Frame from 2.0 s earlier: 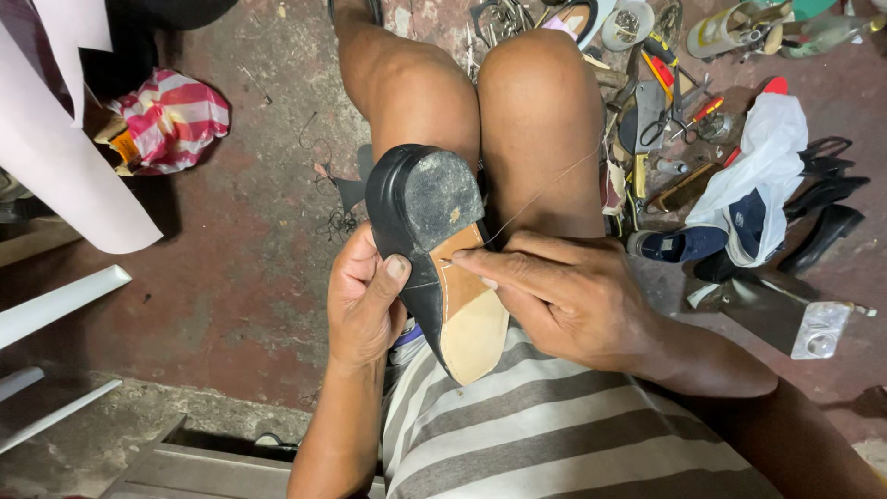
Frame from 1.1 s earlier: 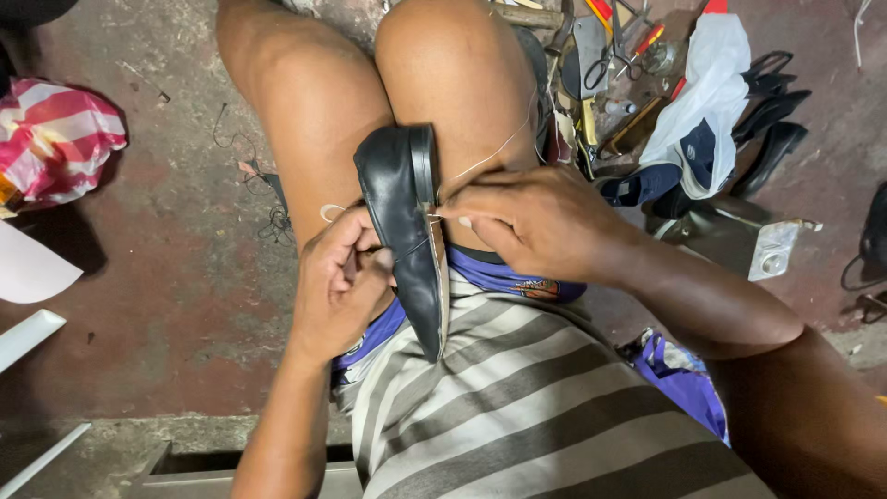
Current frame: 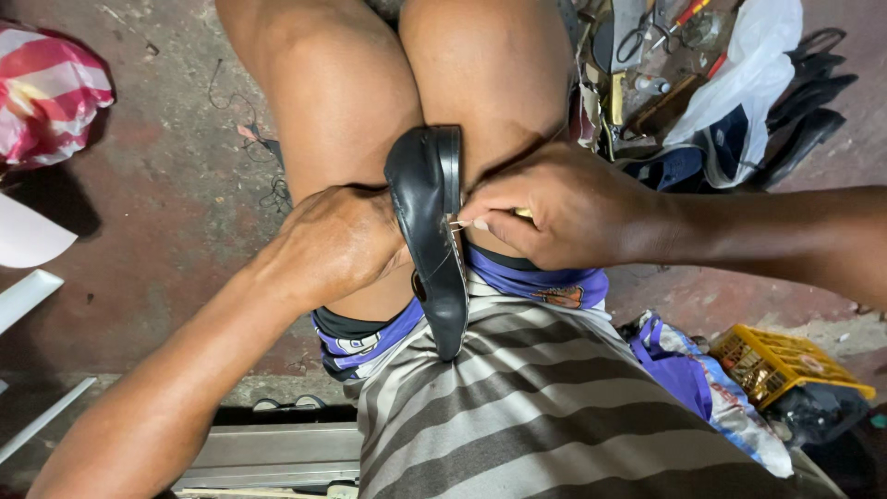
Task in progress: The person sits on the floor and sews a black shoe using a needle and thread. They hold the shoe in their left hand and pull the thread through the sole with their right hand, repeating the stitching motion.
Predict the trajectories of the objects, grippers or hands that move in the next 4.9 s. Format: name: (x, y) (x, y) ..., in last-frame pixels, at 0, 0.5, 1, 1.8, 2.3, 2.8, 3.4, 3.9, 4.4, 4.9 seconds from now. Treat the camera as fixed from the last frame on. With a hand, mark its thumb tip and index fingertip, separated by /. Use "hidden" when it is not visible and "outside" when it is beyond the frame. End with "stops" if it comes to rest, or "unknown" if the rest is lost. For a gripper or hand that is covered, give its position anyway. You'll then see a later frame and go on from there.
stitching awl with yellow handle: (496, 218) (470, 224) (471, 225) (490, 212) (492, 210) (471, 217) (466, 220) (462, 221) (492, 200) (521, 199)
long white thread: (457, 225) (512, 172) (519, 164) (371, 257) (374, 240) (449, 220) (446, 221) (451, 217) (472, 208) (474, 203)
left hand: (410, 242)/(406, 220) (410, 243)/(404, 229) (427, 245)/(413, 224) (365, 273)/(351, 240) (298, 234)/(328, 256) (402, 227)/(415, 206) (403, 229)/(412, 216) (398, 240)/(413, 236) (401, 237)/(413, 216) (441, 250)/(397, 216)
right hand: (487, 224)/(469, 221) (477, 235)/(457, 222) (462, 232)/(463, 219) (473, 225)/(459, 209) (476, 222)/(463, 210) (477, 228)/(454, 212) (478, 233)/(459, 215) (465, 237)/(470, 216) (476, 226)/(500, 195) (509, 216)/(545, 195)

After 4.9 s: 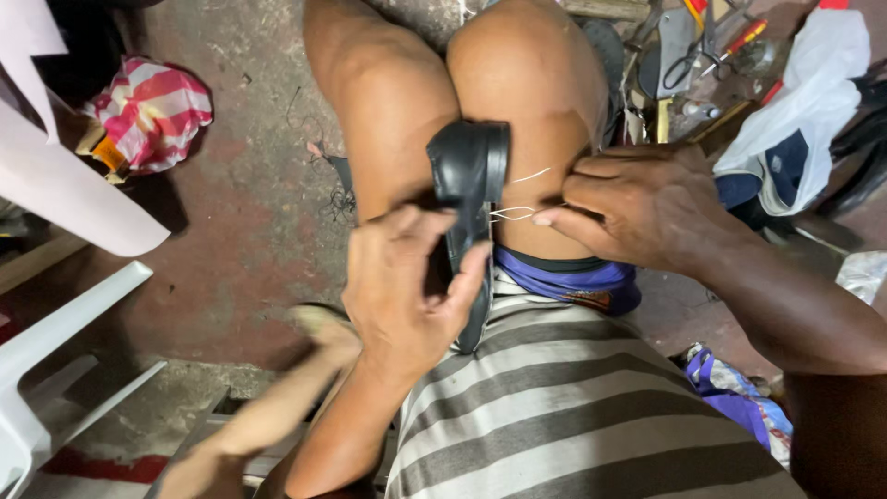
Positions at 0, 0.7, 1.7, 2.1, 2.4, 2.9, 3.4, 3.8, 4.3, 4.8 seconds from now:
black leather shoe with tan sole: (467, 222) (479, 227) (483, 255) (488, 246) (477, 243) (487, 228) (479, 229) (475, 231) (466, 234) (465, 230)
stitching awl with yellow handle: (557, 211) (514, 246) hidden hidden hidden (539, 214) (537, 212) (543, 216) (553, 221) (536, 224)
long white thread: (513, 213) (497, 226) (553, 205) (540, 204) (515, 231) (519, 206) (499, 209) (439, 217) (505, 223) (503, 224)
left hand: (479, 248)/(442, 213) (465, 237)/(461, 224) (519, 283)/(506, 168) (525, 267)/(511, 152) (513, 261)/(501, 168) (464, 235)/(451, 185) (424, 221)/(405, 260) (407, 233)/(396, 203) (444, 228)/(441, 233) (438, 243)/(441, 224)
right hand: (545, 225)/(581, 208) (503, 242)/(505, 231) (619, 173)/(628, 163) (737, 168)/(729, 145) (534, 244)/(527, 198) (492, 240)/(529, 146) (481, 233)/(516, 142) (483, 245)/(518, 143) (502, 275)/(535, 174) (521, 232)/(531, 226)

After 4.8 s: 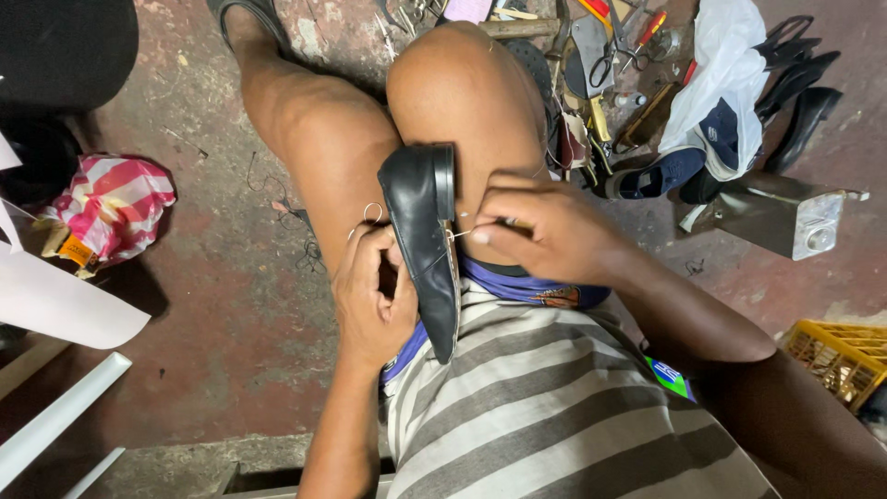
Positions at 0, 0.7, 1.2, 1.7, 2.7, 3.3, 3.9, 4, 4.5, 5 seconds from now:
black leather shoe with tan sole: (425, 247) (421, 248) (421, 240) (401, 267) (409, 266) (419, 254) stops
stitching awl with yellow handle: (492, 226) (496, 177) (496, 198) (583, 188) (445, 254) (486, 231) (463, 237) (470, 234) (463, 232) (479, 225)
long white thread: (460, 233) (457, 231) (451, 223) (486, 242) (476, 221) (499, 183) (484, 193) (479, 188) (474, 188) (445, 235)
left hand: (401, 264)/(400, 245) (403, 252)/(370, 276) (420, 252)/(397, 246) (358, 256)/(369, 227) (389, 263)/(391, 242) (404, 266)/(400, 229) (398, 254)/(385, 241) (400, 255)/(387, 242) (401, 253)/(386, 236) (399, 267)/(385, 250)
right hand: (480, 237)/(489, 229) (479, 180)/(490, 204) (481, 174)/(479, 197) (560, 179)/(542, 161) (470, 266)/(436, 242) (483, 236)/(456, 228) (473, 236)/(453, 224) (473, 236)/(456, 232) (460, 236)/(453, 232) (468, 245)/(466, 234)

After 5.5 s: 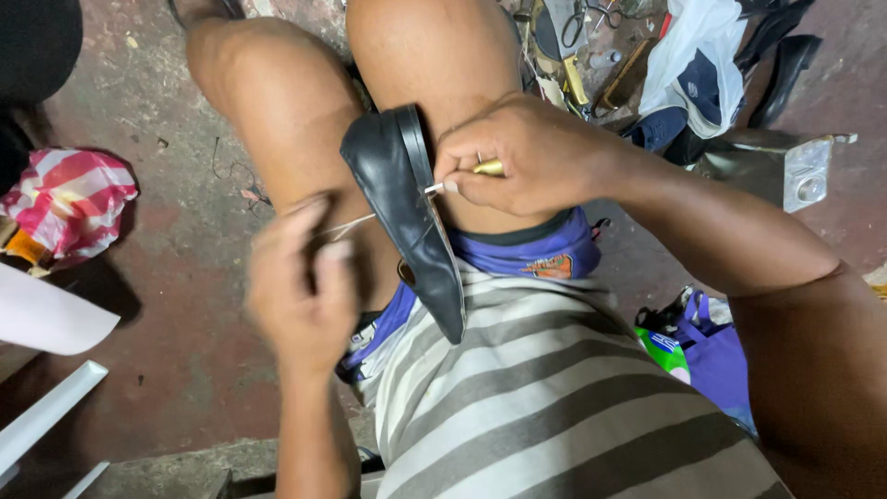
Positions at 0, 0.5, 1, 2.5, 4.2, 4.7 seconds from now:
black leather shoe with tan sole: (406, 216) (403, 220) (413, 227) (397, 192) (406, 186) (401, 184)
stitching awl with yellow handle: (471, 173) (443, 189) (449, 195) (531, 149) hidden (479, 169)
long white thread: (355, 222) (359, 233) (438, 196) (462, 163) (471, 139) (441, 157)
left hand: (334, 246)/(314, 218) (304, 207)/(335, 216) (397, 212)/(398, 196) (417, 209)/(334, 173) (461, 218)/(410, 72) (343, 188)/(301, 145)
right hand: (457, 187)/(450, 182) (455, 196)/(442, 187) (463, 204)/(442, 190) (516, 165)/(565, 148) (740, 14)/outside (482, 171)/(462, 107)

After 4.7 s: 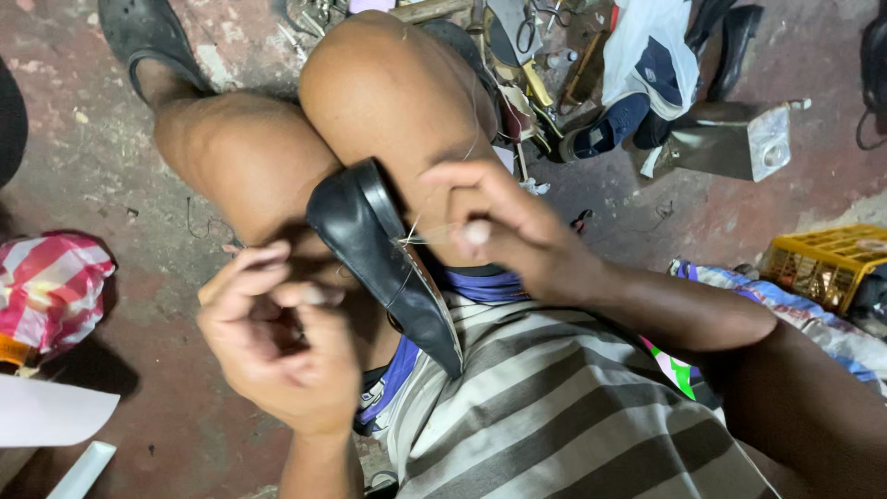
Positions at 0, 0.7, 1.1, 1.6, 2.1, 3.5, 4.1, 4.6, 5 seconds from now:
black leather shoe with tan sole: (384, 261) (372, 269) (379, 271) (370, 271) (373, 272) (383, 316) (380, 293) (388, 285) (392, 281)
stitching awl with yellow handle: (457, 231) (422, 244) (439, 255) (426, 229) (465, 205) (409, 292) (403, 270) (438, 238) (434, 234)
long white thread: (419, 230) (315, 301) (413, 245) (416, 247) (395, 253) (438, 206) (442, 183) (440, 171) (439, 169)
left hand: (328, 278)/(279, 251) (247, 306)/(248, 364) (368, 285)/(332, 259) (328, 284)/(322, 327) (359, 275)/(353, 265) (322, 305)/(336, 283) (338, 286)/(341, 284) (381, 294)/(367, 249) (374, 284)/(355, 261)
right hand: (461, 235)/(430, 174) (379, 303)/(372, 182) (422, 309)/(413, 174) (424, 285)/(421, 220) (441, 181)/(445, 205) (449, 295)/(408, 281) (436, 272)/(390, 256) (440, 239)/(416, 234) (437, 235)/(418, 234)

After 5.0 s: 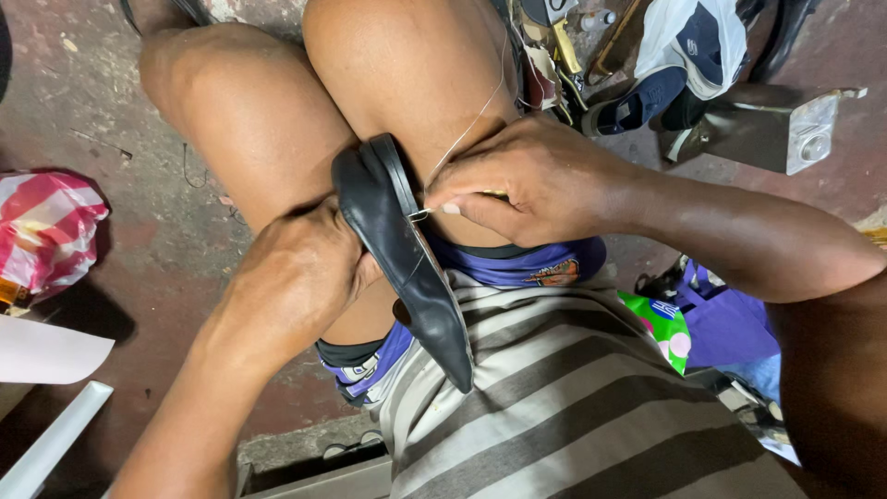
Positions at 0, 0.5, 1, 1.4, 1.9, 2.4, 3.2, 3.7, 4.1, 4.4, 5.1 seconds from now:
black leather shoe with tan sole: (399, 252) (404, 253) (406, 251) (401, 253) (415, 247) (406, 254) (391, 260) (390, 254) (391, 242) (410, 260) (389, 274)
stitching awl with yellow handle: (450, 207) (436, 213) (432, 207) (465, 196) (489, 174) (467, 193) (405, 222) (468, 180) (491, 199) (491, 205) (396, 224)
long white thread: (464, 133) (469, 139) (493, 104) (423, 219) (355, 240) (350, 248) (450, 132) (429, 189) (453, 191) (431, 185) (476, 132)
left hand: (379, 253)/(360, 226) (382, 250)/(357, 223) (385, 247)/(352, 226) (356, 260)/(350, 257) (350, 272)/(327, 243) (319, 244)/(348, 240) (363, 250)/(360, 253) (345, 247)/(345, 232) (457, 227)/(441, 202) (384, 214)/(379, 192) (396, 244)/(350, 130)
right hand: (454, 208)/(432, 205) (446, 215)/(427, 205) (423, 212)/(430, 205) (448, 214)/(440, 208) (470, 196)/(455, 195) (445, 215)/(434, 206) (416, 241)/(424, 211) (458, 197)/(497, 164) (479, 213)/(512, 184) (439, 250)/(434, 168) (374, 254)/(381, 234)

